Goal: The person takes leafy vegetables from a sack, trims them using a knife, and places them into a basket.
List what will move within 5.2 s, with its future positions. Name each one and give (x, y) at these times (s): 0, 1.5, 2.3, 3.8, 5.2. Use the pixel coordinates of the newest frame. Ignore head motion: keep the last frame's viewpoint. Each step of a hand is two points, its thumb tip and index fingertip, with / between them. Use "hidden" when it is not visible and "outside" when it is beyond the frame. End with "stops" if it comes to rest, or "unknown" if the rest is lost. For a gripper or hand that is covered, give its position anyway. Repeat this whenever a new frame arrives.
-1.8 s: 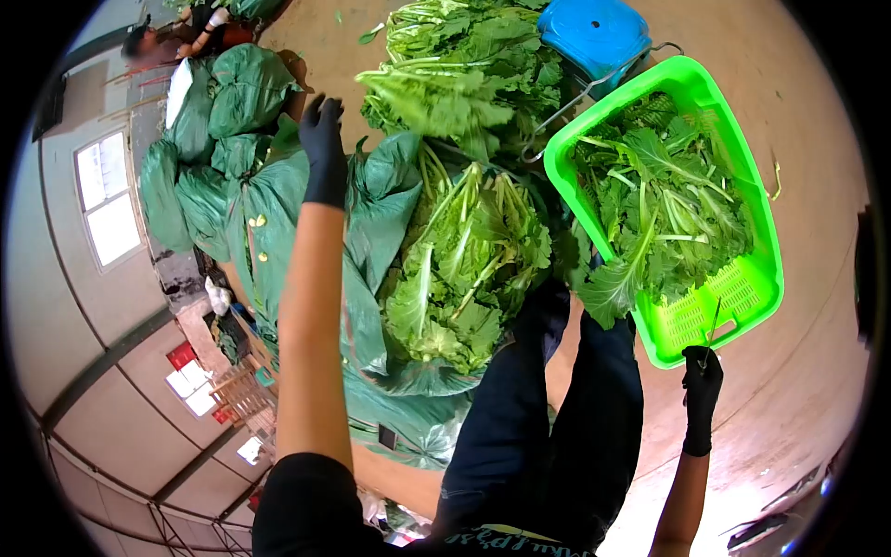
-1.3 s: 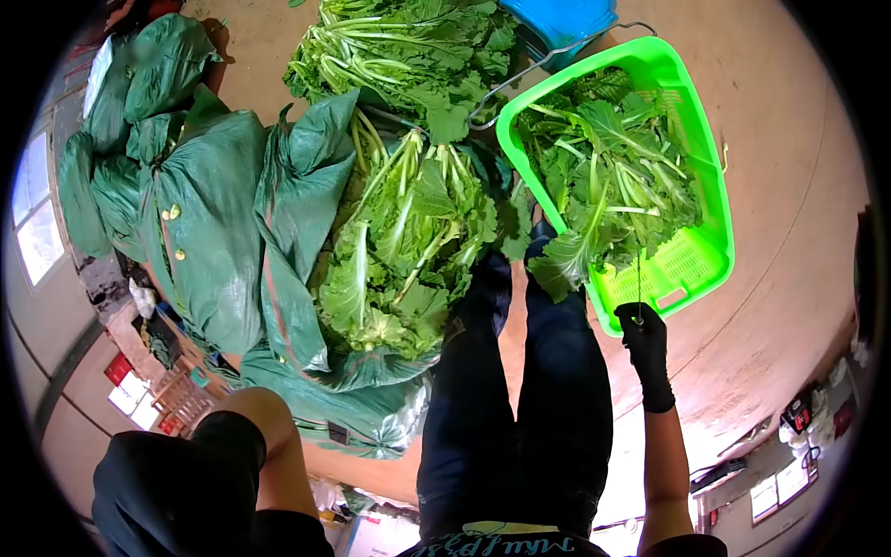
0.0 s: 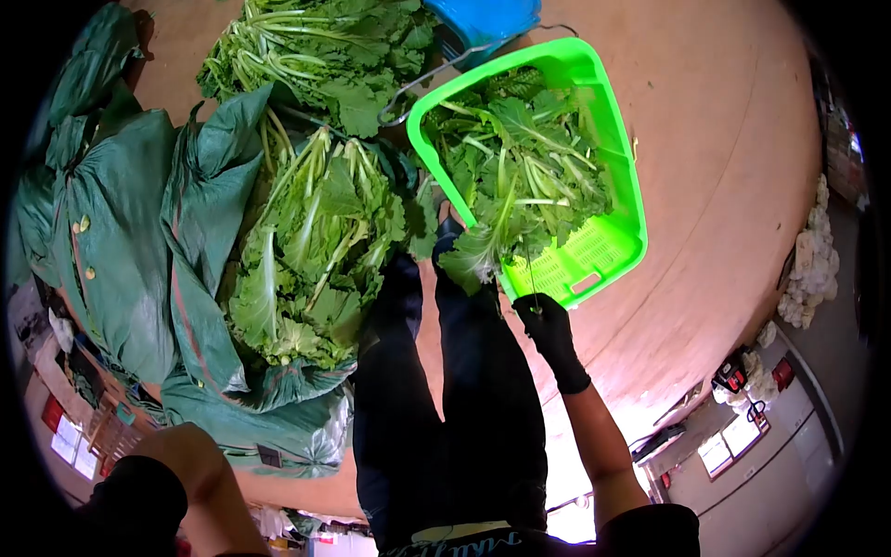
knife with wooden handle: (533, 285) (526, 244) (596, 269) (595, 192) (502, 242)
leafy green vegetable: hidden (284, 163) (581, 265) (467, 154) hidden
right hand: (520, 308)/(520, 305) (513, 252)/(513, 252) (604, 290)/(614, 290) (588, 201)/(570, 203) (493, 255)/(490, 257)

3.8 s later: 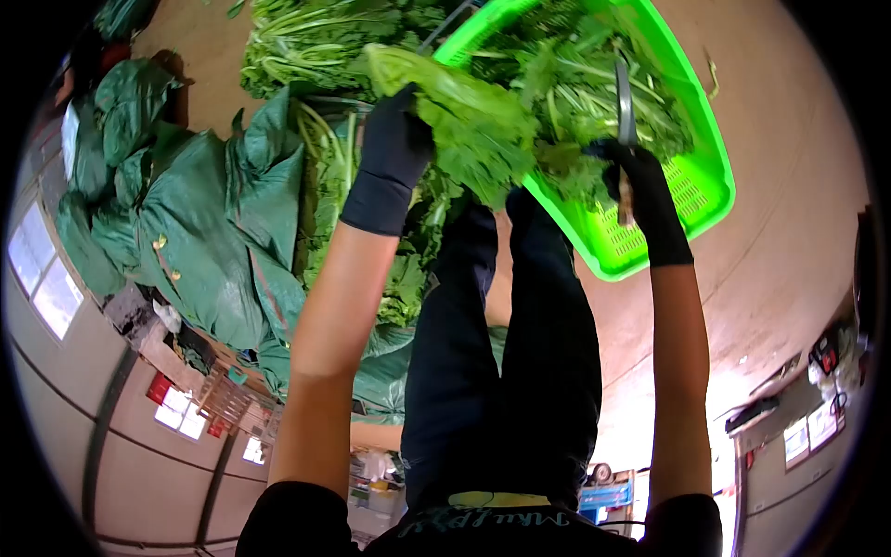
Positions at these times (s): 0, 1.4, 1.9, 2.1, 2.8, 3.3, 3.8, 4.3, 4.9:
knife with wooden handle: (625, 132) (532, 200) (587, 205) (603, 219) (506, 140) (530, 119) (556, 98) (605, 142) (664, 152)
bright green plastic basket: (599, 125) (599, 125) (599, 125) (599, 125) (593, 98) (631, 93) (625, 87) (622, 105) (622, 105)
loose green leaf stalk: hidden (351, 182) (567, 84) hidden hidden hidden hidden hidden hidden
bunch of leafy greens: hidden (401, 157) (401, 157) (426, 160) (445, 130) (452, 121) hidden hidden hidden
leafy green vegetable: hidden hidden hidden hidden hidden (443, 154) (442, 135) (502, 196) (623, 226)
left hand: (397, 92)/(414, 87) (320, 191)/(321, 177) (477, 79)/(451, 54) (397, 89)/(392, 86) (446, 127)/(422, 124) (443, 145)/(433, 141) (433, 118)/(428, 108) (525, 165)/(511, 142) (656, 203)/(649, 184)
right hand: (615, 146)/(596, 149) (521, 215)/(523, 217) (573, 216)/(569, 222) (590, 226)/(583, 232) (498, 159)/(501, 137) (550, 120)/(552, 102) (544, 117)/(547, 97) (582, 156)/(593, 156) (655, 162)/(662, 159)

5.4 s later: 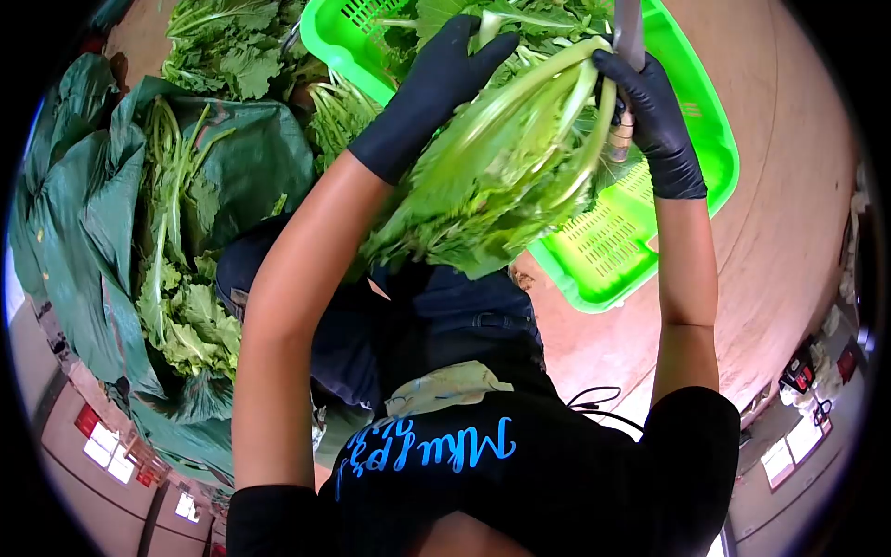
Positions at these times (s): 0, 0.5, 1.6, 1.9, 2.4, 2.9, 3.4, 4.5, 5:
knife with wooden handle: (628, 58) (633, 31) (613, 110) (497, 101) (550, 74) (698, 68) (805, 150) (766, 23) (682, 91)
leafy green vegetable: (487, 167) (416, 167) hidden hidden hidden hidden hidden hidden hidden
leafy green vegetable: hidden hidden (330, 110) (303, 105) (431, 88) (583, 119) (718, 202) (655, 96) (181, 6)
left hand: (514, 41)/(495, 33) (462, 103)/(479, 58) (329, 101)/(317, 98) (292, 95)/(271, 88) (478, 106)/(461, 50) (643, 106)/(630, 27) outside (665, 138)/(631, 28) (116, 25)/(127, 35)
right hand: (595, 54)/(596, 71) (598, 22)/(588, 17) (597, 130)/(612, 118) (478, 109)/(494, 110) (539, 82)/(558, 84) (627, 77)/(641, 54) (786, 144)/(763, 112) outside (667, 77)/(649, 63)

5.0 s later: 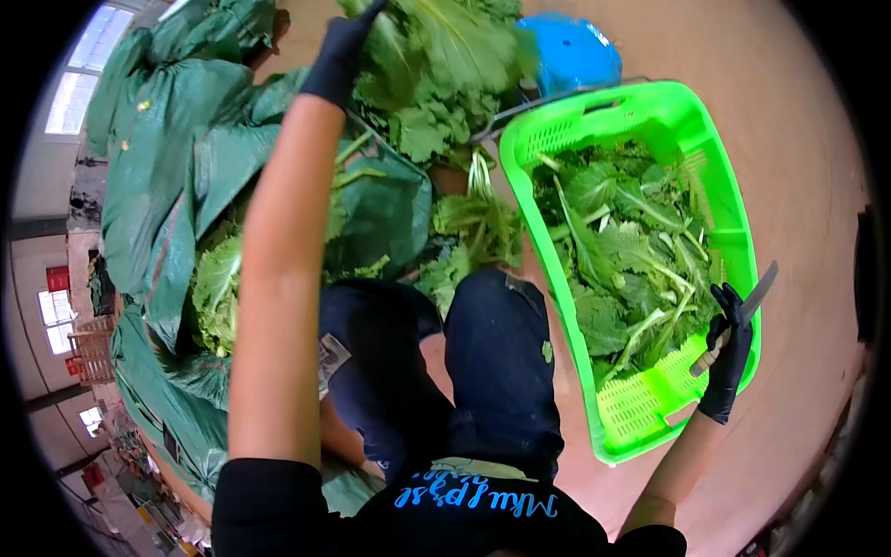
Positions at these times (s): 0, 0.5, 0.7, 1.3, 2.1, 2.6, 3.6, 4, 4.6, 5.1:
knife with wooden handle: (741, 315) (616, 344) (613, 354) (598, 345) (719, 313) (736, 297) (670, 274) (659, 299) (651, 336) (605, 338)
leafy green vegetable: (480, 209) (480, 204) (479, 205) (445, 169) (683, 315) (637, 332) (561, 329) (617, 304) (368, 69) hidden
left hand: (383, 0)/(373, 17) (499, 218)/(488, 199) (492, 189)/(469, 186) (436, 168)/(428, 159) (697, 336)/(715, 288) (672, 258)/(675, 259) (621, 293)/(618, 282) (644, 318)/(642, 284) outside (486, 221)/(482, 202)
right hand: (736, 305)/(727, 288) (605, 345)/(590, 363) (603, 355)/(589, 369) (582, 344)/(569, 356) (711, 312)/(716, 319) (716, 295)/(706, 273) (662, 291)/(667, 269) (650, 310)/(662, 314) (638, 336)/(636, 345) (574, 348)/(589, 333)

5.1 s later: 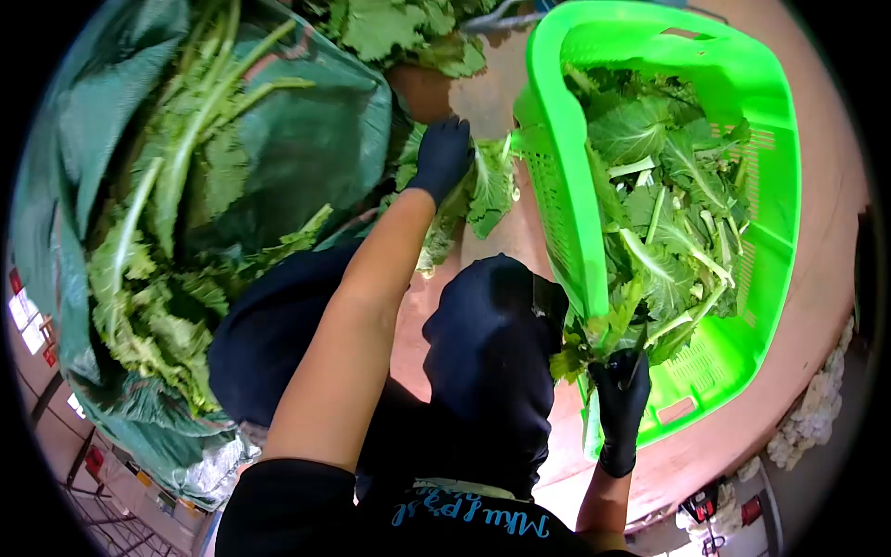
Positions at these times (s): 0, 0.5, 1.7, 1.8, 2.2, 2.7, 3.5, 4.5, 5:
knife with wooden handle: (635, 365) (631, 356) (772, 331) (795, 346) (785, 402) (815, 374) (761, 376) (750, 370) (700, 377)
leafy green vegetable: (473, 181) (460, 170) (703, 367) (714, 373) (728, 378) (710, 395) (707, 389) (672, 278) (634, 199)
left hand: (472, 147)/(467, 120) (456, 138)/(451, 124) (768, 378)/(764, 346) (776, 378)/(768, 334) (775, 376)/(793, 305) (762, 399)/(783, 354) (760, 421)/(785, 380) (790, 277)/(768, 239) (712, 69)/(705, 96)
right hand: (592, 368)/(614, 353) (594, 364)/(615, 349) (752, 351)/(750, 337) (766, 370)/(765, 352) (772, 397)/(789, 370) (783, 400)/(802, 362) (752, 381)/(758, 379) (733, 383)/(747, 359) (687, 373)/(699, 354)

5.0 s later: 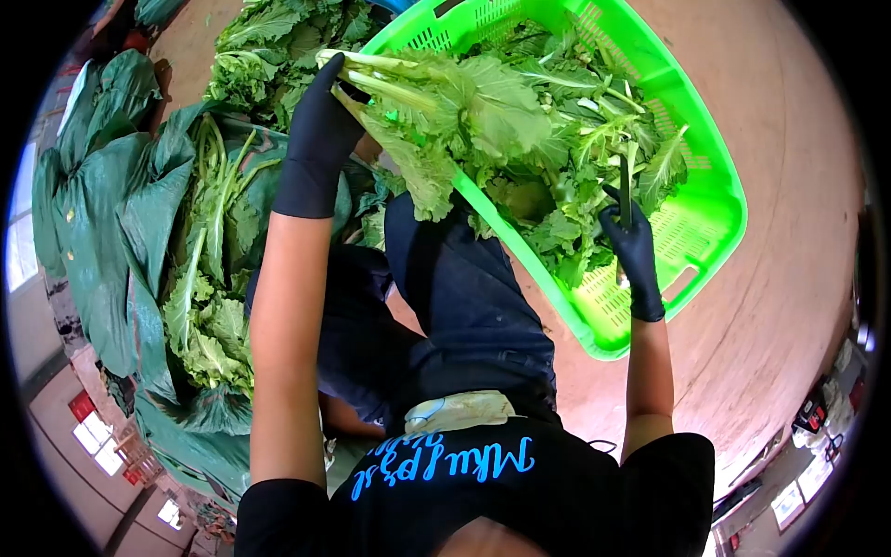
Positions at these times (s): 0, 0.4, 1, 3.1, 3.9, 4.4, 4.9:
knife with wooden handle: (625, 212) (579, 217) (529, 224) (317, 192) (242, 140) (214, 120) (187, 126)
open green woven sack: (216, 258) (216, 258) (216, 258) (118, 244) (141, 227) (155, 217) (155, 217)
leafy green vegetable: (439, 118) (204, 58) hidden hidden hidden hidden hidden
bunch of long-stemmed greens: hidden hidden hidden (169, 181) (169, 181) (178, 164) (165, 161)
left hand: (336, 62)/(363, 61) (136, 56)/(134, 56) (413, 206)/(419, 180) (96, 190)/(91, 168) unknown
right hand: (604, 213)/(610, 194) (558, 223)/(558, 205) (505, 245)/(511, 221) (313, 202)/(321, 185) unknown

